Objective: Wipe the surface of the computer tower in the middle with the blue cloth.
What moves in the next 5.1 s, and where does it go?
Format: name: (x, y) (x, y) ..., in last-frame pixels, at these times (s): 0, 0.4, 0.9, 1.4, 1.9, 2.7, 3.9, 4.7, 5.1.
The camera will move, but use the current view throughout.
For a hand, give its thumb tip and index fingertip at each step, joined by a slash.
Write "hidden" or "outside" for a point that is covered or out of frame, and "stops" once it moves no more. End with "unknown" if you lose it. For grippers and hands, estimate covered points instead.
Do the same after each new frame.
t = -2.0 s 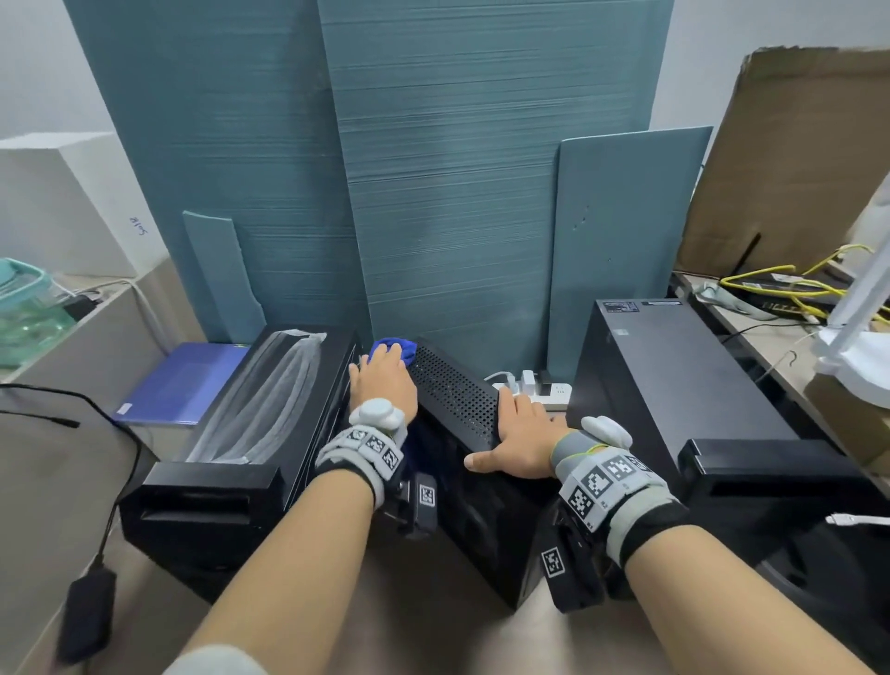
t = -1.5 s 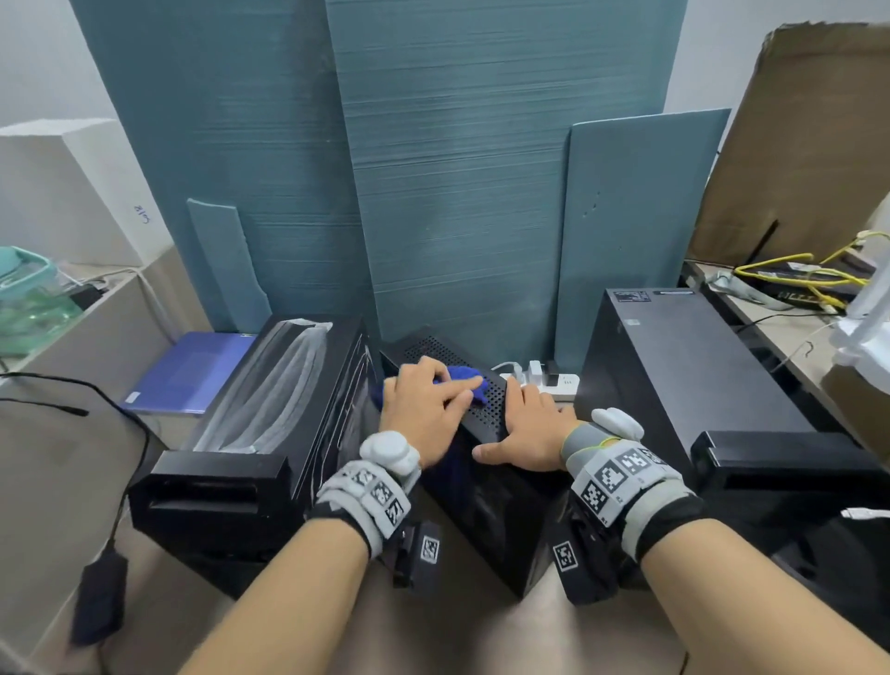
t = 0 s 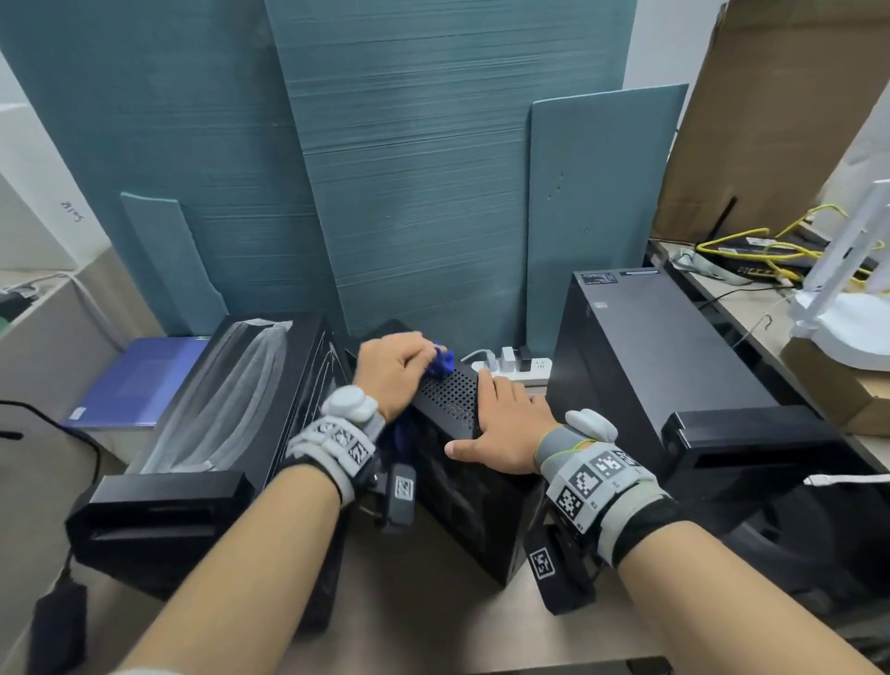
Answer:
blue cloth: (439, 363) (406, 348) (431, 362) (367, 337) (462, 392) (434, 344) (517, 408) (513, 463) (473, 480)
left hand: (428, 351)/(438, 356) (414, 345)/(412, 351) (439, 363)/(439, 359) (373, 338)/(371, 342) (464, 394)/(459, 400) (433, 348)/(434, 342) (528, 408)/(528, 409) (519, 470)/(517, 474) (488, 441)/(487, 439)
right hand: (446, 445)/(486, 368) (445, 443)/(485, 367) (449, 445)/(483, 366) (501, 409)/(498, 378) (536, 416)/(510, 399) (553, 431)/(546, 397) (550, 428)/(550, 389) (556, 437)/(545, 396) (523, 412)/(527, 367)

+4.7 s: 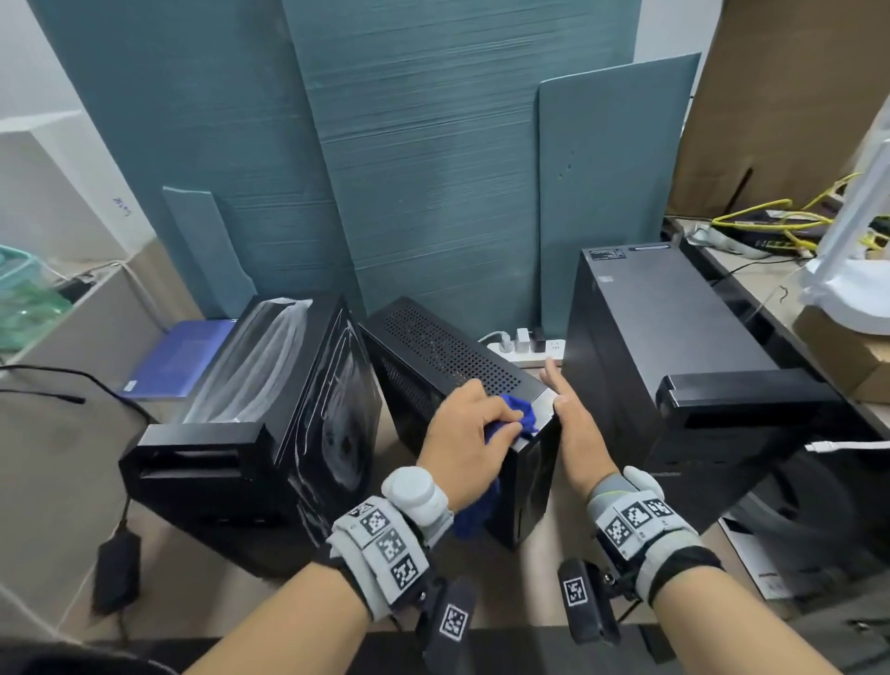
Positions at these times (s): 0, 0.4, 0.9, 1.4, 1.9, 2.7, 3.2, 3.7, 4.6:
blue cloth: (510, 420) (475, 437) (404, 321) (462, 342) (430, 331) (471, 340) (544, 397) (509, 525) (420, 572)
left hand: (516, 426)/(514, 430) (489, 402)/(488, 400) (399, 324)/(401, 323) (455, 349)/(457, 356) (426, 332)/(431, 316) (467, 343)/(463, 323) (554, 409)/(538, 376) (447, 439)/(466, 421) (415, 506)/(403, 546)
right hand: (556, 400)/(548, 363) (525, 377)/(531, 335) (522, 379)/(515, 372) (528, 372)/(523, 372) (534, 363)/(533, 365) (578, 334)/(559, 325) (582, 336)/(557, 328) (511, 405)/(529, 365) (513, 412)/(556, 386)

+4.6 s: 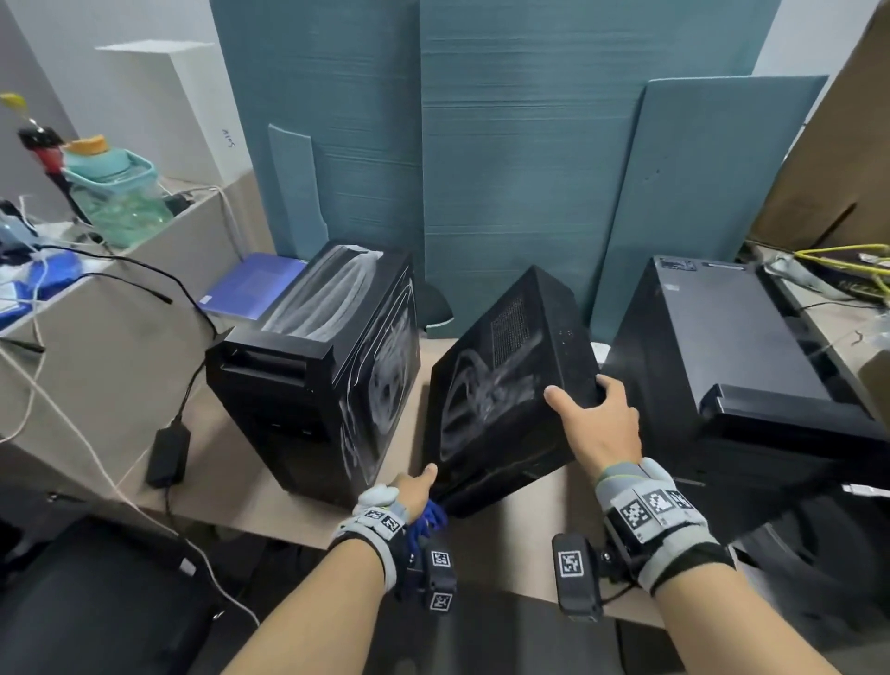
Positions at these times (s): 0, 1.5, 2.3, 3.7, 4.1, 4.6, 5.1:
blue cloth: (428, 520) (391, 554) (402, 578) (460, 476) (458, 468) (476, 456) (517, 466)
slim black computer tower: (508, 392) (502, 467) (509, 481) stops
left hand: (436, 460)/(417, 495) (408, 495)/(386, 491) (419, 532)/(393, 533) (472, 542)/(461, 478) (471, 517)/(464, 468) (464, 488)/(471, 451) (510, 499)/(505, 470)
right hand: (553, 388)/(597, 375) (549, 547)/(548, 565) (564, 567)/(600, 571) (541, 555)/(557, 504) (541, 558)/(551, 480) (524, 538)/(538, 448) (518, 523)/(551, 437)

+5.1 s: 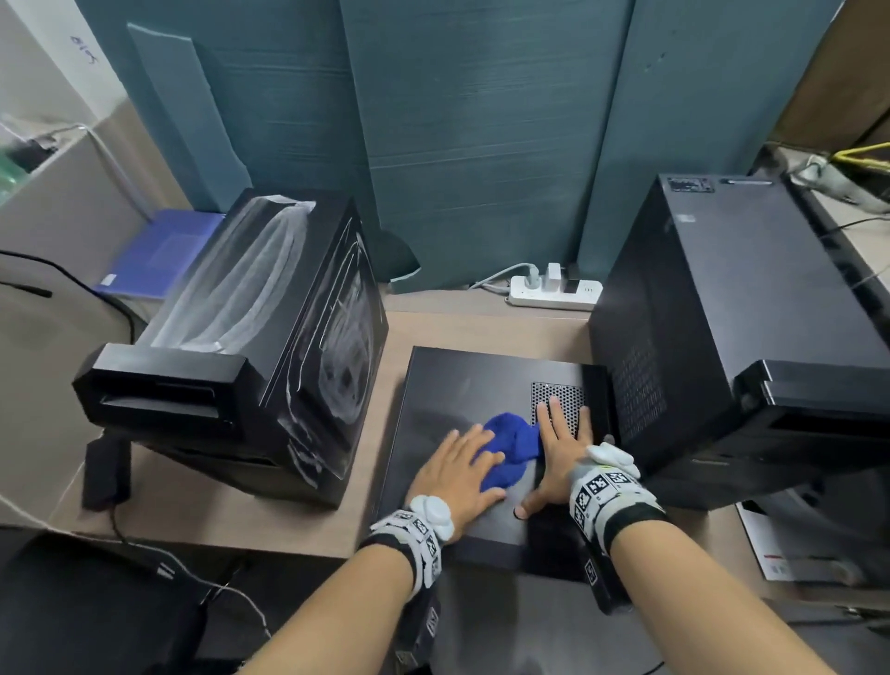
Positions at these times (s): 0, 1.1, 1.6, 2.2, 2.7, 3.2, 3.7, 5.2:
blue cloth: (508, 445) (460, 360) (459, 353) (492, 387) (439, 375) (451, 422) (430, 445) (459, 346)
left hand: (503, 488)/(494, 448) (475, 388)/(469, 357) (459, 377)/(455, 346) (476, 424)/(481, 390) (440, 416)/(431, 381) (475, 467)/(457, 428) (438, 487)/(419, 449) (462, 375)/(456, 343)
right hand: (513, 514)/(544, 407) (516, 510)/(555, 400) (515, 509)/(554, 399) (511, 507)/(553, 397) (511, 508)/(555, 401) (554, 480)/(583, 434) (572, 464)/(580, 433) (572, 424)/(582, 412)

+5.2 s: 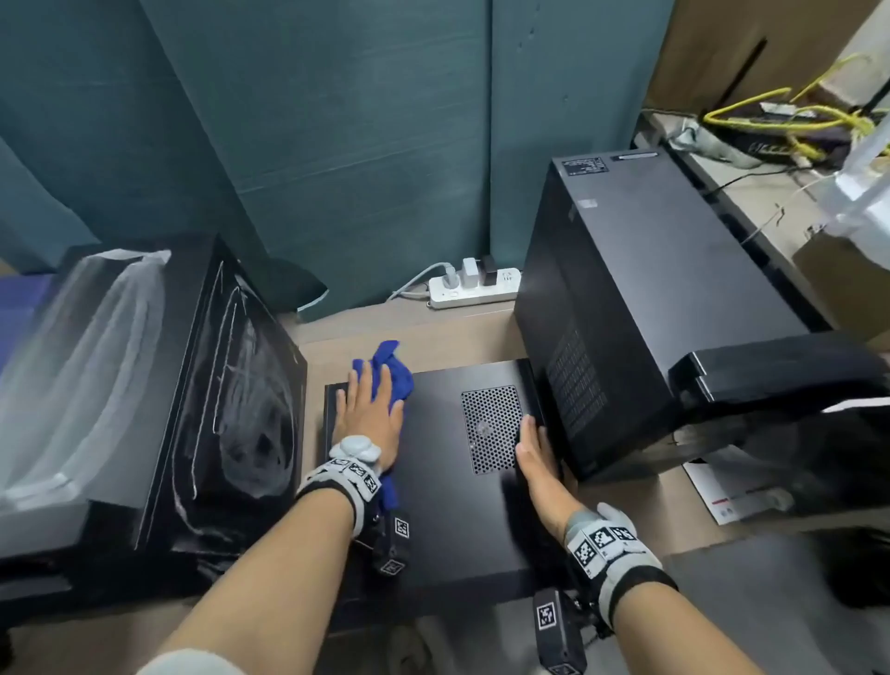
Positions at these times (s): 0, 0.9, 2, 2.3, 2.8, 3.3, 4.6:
blue cloth: (387, 373) (529, 408) (451, 499) (350, 506) (517, 494) (385, 525) (455, 527)
left hand: (397, 404)/(383, 370) (513, 442)/(530, 411) (442, 556)/(439, 507) (364, 551)/(342, 515) (546, 587)/(527, 507) (393, 582)/(370, 518) (464, 584)/(441, 523)
right hand: (520, 436)/(526, 415) (547, 438)/(565, 417) (530, 506)/(539, 464) (555, 519)/(572, 481) (564, 519)/(572, 492) (549, 524)/(573, 490) (548, 531)/(573, 493)

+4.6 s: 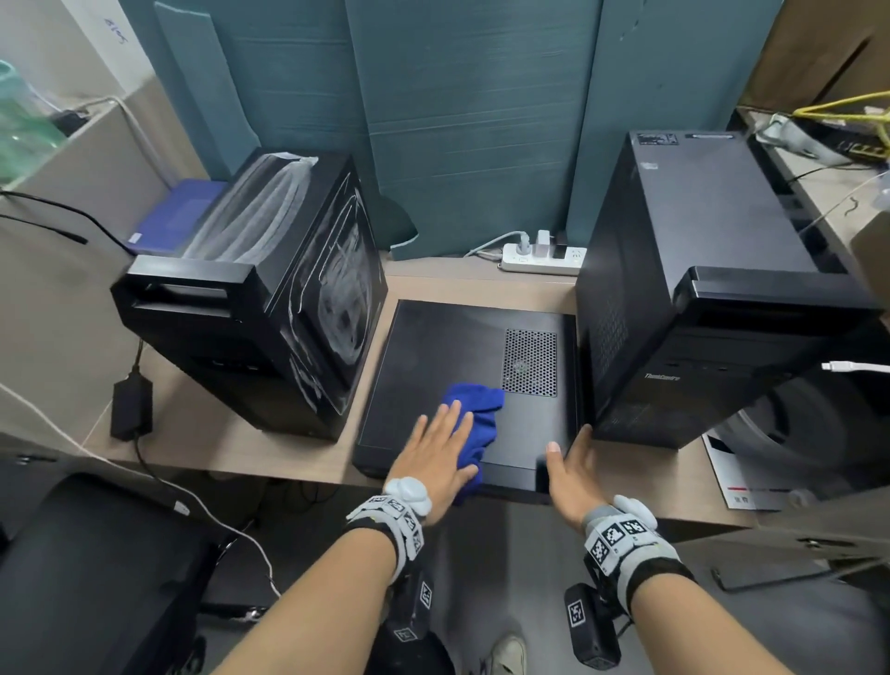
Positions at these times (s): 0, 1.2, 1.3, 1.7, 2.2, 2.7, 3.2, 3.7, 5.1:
blue cloth: (474, 420) (375, 456) (373, 460) (373, 468) (373, 486) (374, 503) (372, 499) (362, 436) (382, 242)
slim black computer tower: (473, 394) (477, 395) (476, 396) (476, 395) (476, 399) (481, 410) (482, 413) (480, 399) (485, 340)
left hand: (470, 465)/(464, 415) (358, 436)/(347, 449) (357, 438)/(349, 446) (361, 449)/(355, 444) (357, 467)/(347, 458) (366, 477)/(362, 486) (379, 468)/(373, 476) (368, 410)/(354, 426) (412, 263)/(387, 245)
right hand: (553, 445)/(586, 429) (556, 457)/(564, 482) (558, 457)/(568, 478) (556, 462)/(579, 463) (562, 477)/(570, 481) (565, 502)/(581, 493) (567, 498)/(580, 482) (579, 427)/(579, 438) (542, 362)/(551, 289)

